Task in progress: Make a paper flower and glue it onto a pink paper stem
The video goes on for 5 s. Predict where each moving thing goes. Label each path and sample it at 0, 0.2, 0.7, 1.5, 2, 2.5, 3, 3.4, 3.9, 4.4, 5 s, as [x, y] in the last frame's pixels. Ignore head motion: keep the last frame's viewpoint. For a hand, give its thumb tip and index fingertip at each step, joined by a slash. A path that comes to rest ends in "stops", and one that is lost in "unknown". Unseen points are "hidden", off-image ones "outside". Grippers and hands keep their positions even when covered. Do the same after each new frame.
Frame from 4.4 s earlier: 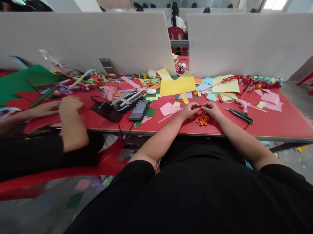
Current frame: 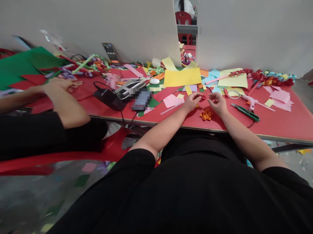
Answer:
left hand: [202, 97]/[203, 97] [204, 98]/[204, 99] [205, 100]/[204, 100] [207, 100]/[206, 100] [206, 100]/[206, 99] [206, 100]/[206, 102] stops

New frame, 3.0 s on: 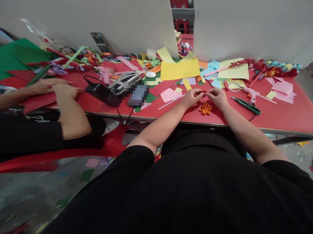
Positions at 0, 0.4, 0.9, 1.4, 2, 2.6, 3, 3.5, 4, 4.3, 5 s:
left hand: [205, 94]/[204, 96] [206, 94]/[205, 96] [205, 95]/[205, 95] [206, 95]/[206, 95] [205, 94]/[205, 96] [208, 99]/[204, 88] [207, 97]/[203, 95] [206, 95]/[203, 93] stops

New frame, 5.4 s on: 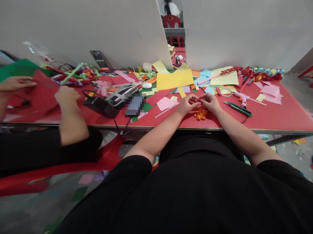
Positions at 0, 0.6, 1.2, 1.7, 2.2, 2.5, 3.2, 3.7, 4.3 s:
left hand: [201, 103]/[198, 100] [199, 101]/[197, 101] [200, 101]/[197, 98] [200, 102]/[198, 99] [200, 102]/[198, 99] [200, 101]/[198, 97] [197, 98]/[196, 98] stops
right hand: [199, 100]/[201, 98] [198, 102]/[200, 100] [198, 100]/[200, 99] [198, 101]/[201, 100] [198, 101]/[201, 100] [198, 101]/[201, 96] [199, 100]/[201, 96] [199, 103]/[197, 101] [197, 104]/[196, 103]

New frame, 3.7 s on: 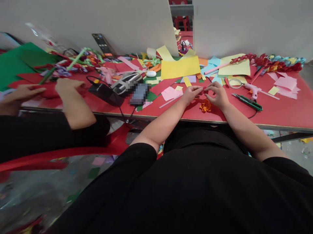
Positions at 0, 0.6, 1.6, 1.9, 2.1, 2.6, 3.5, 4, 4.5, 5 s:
left hand: [204, 88]/[204, 90] [204, 90]/[205, 90] [206, 91]/[206, 91] [206, 93]/[206, 92] [207, 94]/[206, 91] [208, 93]/[205, 91] [206, 94]/[207, 89] stops
right hand: [205, 94]/[204, 92] [204, 95]/[202, 94] [205, 93]/[206, 93] [205, 93]/[206, 93] [205, 92]/[207, 91] [204, 92]/[208, 89] [204, 94]/[207, 86] [204, 92]/[208, 82] [207, 89]/[209, 84] [205, 92]/[208, 86]

